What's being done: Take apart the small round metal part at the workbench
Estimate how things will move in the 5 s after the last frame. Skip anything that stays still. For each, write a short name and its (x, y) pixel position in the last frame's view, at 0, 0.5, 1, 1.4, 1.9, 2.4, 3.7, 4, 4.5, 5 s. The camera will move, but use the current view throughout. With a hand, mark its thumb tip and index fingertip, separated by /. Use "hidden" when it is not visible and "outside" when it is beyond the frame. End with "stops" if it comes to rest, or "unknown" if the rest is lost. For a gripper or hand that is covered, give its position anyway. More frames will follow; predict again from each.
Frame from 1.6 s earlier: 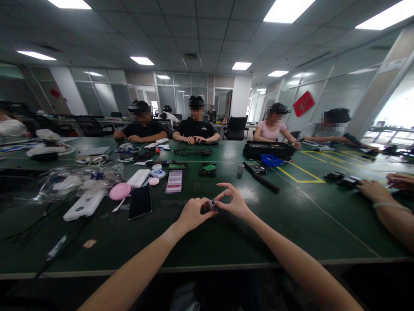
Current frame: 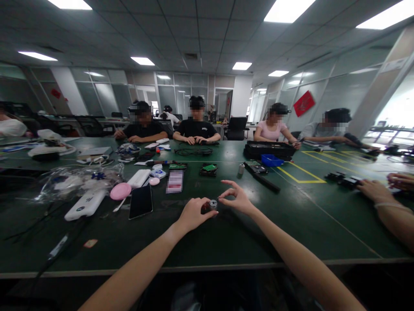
right hand: (221, 201)/(222, 182) (218, 201)/(220, 182) (217, 201)/(219, 184) (217, 203)/(219, 184) (217, 203)/(218, 185) (217, 203)/(218, 186) (226, 210)/(221, 194) (226, 212)/(220, 194) (225, 211)/(220, 194) (220, 202)/(220, 185)

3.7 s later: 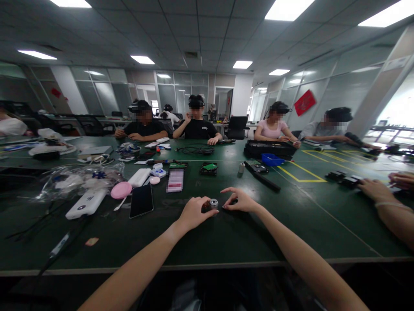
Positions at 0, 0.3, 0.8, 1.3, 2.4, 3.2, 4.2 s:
right hand: (226, 209)/(221, 193) (226, 211)/(221, 193) (225, 210)/(220, 193) (220, 201)/(220, 184) (217, 202)/(217, 187) (217, 202)/(217, 187) (218, 200)/(221, 181)

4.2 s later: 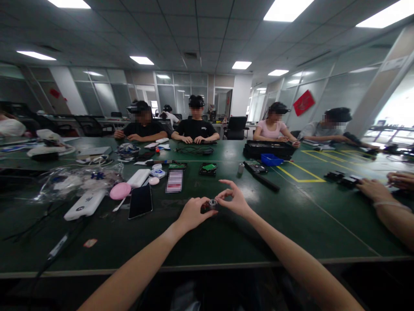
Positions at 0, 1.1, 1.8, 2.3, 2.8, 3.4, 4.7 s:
right hand: (217, 200)/(220, 181) (217, 201)/(218, 184) (226, 207)/(222, 194) (226, 210)/(221, 196) (224, 209)/(220, 194) (217, 207)/(210, 205) (214, 200)/(213, 194)

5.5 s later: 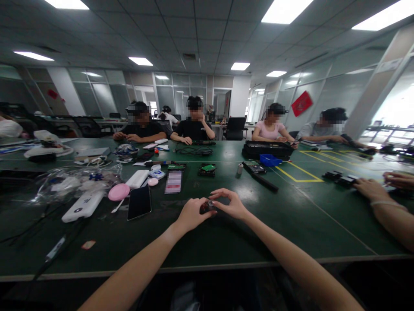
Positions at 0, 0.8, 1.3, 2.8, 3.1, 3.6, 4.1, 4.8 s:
right hand: (214, 203)/(211, 193) (212, 207)/(210, 195) (212, 208)/(212, 196) (212, 206)/(208, 198) (212, 206)/(211, 197) (212, 206)/(209, 195) (212, 202)/(212, 196) (227, 217)/(221, 205)

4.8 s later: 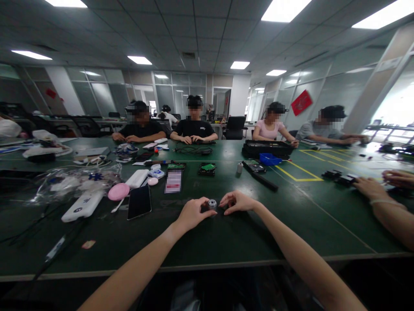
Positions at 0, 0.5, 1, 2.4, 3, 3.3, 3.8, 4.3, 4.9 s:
right hand: (227, 216)/(220, 205) (220, 200)/(222, 195) (212, 202)/(214, 199) (214, 200)/(213, 189) (215, 202)/(213, 190) (216, 200)/(213, 190) (226, 208)/(220, 199) (222, 205)/(219, 197) (213, 200)/(211, 195)

